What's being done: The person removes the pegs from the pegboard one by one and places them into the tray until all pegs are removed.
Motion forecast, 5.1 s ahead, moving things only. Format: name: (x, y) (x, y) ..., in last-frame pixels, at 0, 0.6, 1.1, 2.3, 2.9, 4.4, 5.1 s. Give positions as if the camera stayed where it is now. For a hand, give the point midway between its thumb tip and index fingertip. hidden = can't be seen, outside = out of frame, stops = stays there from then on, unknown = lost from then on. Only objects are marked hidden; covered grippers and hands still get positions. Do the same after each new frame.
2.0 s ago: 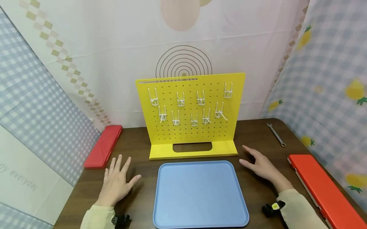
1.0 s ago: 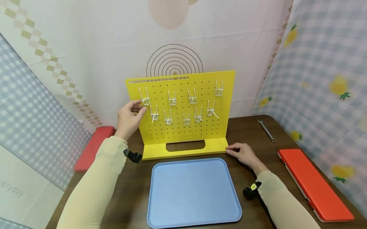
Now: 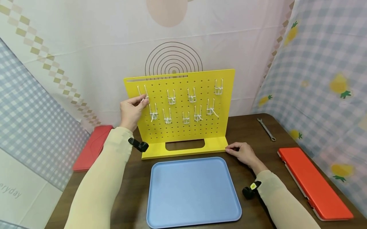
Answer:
white wire peg hook: (143, 97) (138, 102) (141, 148) (163, 178) stops
left hand: (149, 97) (141, 102) (143, 146) (166, 172) (165, 173) (152, 119) (158, 114)

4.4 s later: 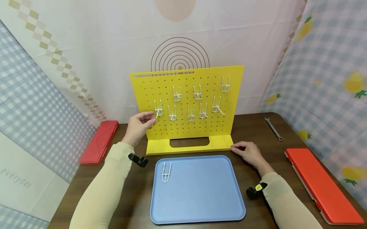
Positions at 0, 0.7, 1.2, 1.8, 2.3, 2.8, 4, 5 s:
white wire peg hook: (159, 111) (158, 111) (158, 110) (158, 110) (154, 137) (154, 181) (166, 199) (166, 200)
left hand: (157, 116) (163, 111) (163, 112) (162, 113) (152, 137) (155, 177) (167, 195) (168, 196)

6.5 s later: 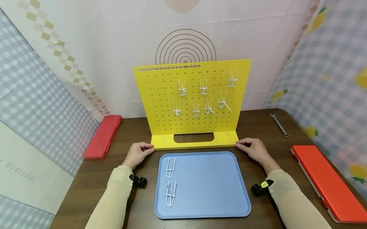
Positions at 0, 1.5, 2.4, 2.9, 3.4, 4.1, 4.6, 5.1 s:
white wire peg hook: (233, 81) (233, 81) (233, 81) (234, 80) (234, 91) (193, 165) (187, 168) (186, 168)
right hand: (237, 144) (235, 82) (234, 80) (234, 80) (237, 90) (191, 161) (186, 165) (185, 165)

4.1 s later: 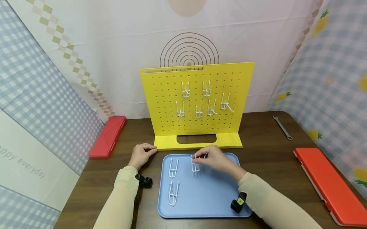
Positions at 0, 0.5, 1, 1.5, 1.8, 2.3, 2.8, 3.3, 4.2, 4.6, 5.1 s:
white wire peg hook: (196, 165) (190, 169) stops
white wire peg hook: (225, 104) (225, 104) (225, 104) (225, 104) (225, 104) (225, 104) (225, 104) (225, 104) (227, 104) (228, 125) (209, 170)
right hand: (194, 161) (189, 165) (188, 165) (188, 165) (193, 159) (230, 120) (227, 107) (226, 106) (228, 106) (232, 123) (209, 162)

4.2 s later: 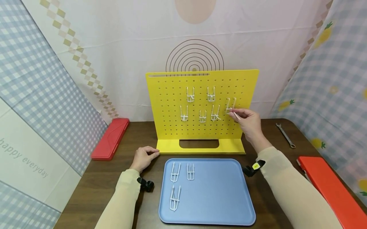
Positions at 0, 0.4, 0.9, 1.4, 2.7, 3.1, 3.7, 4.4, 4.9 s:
white wire peg hook: (231, 109) (232, 131) (212, 175) (195, 191) (192, 197) stops
right hand: (232, 111) (236, 128) (212, 166) (195, 185) (192, 194) (193, 194) (192, 194) (191, 196) (202, 183)

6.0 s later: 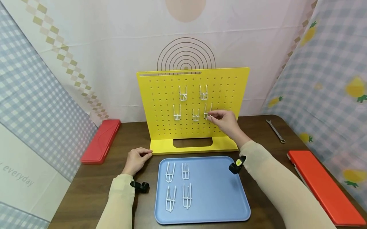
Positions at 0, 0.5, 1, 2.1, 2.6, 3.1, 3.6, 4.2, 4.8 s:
white wire peg hook: (208, 114) (208, 114) (208, 113) (204, 159) (201, 168) stops
right hand: (209, 116) (209, 114) (208, 115) (206, 153) (201, 163) (202, 164) (202, 165) (207, 162) (213, 108)

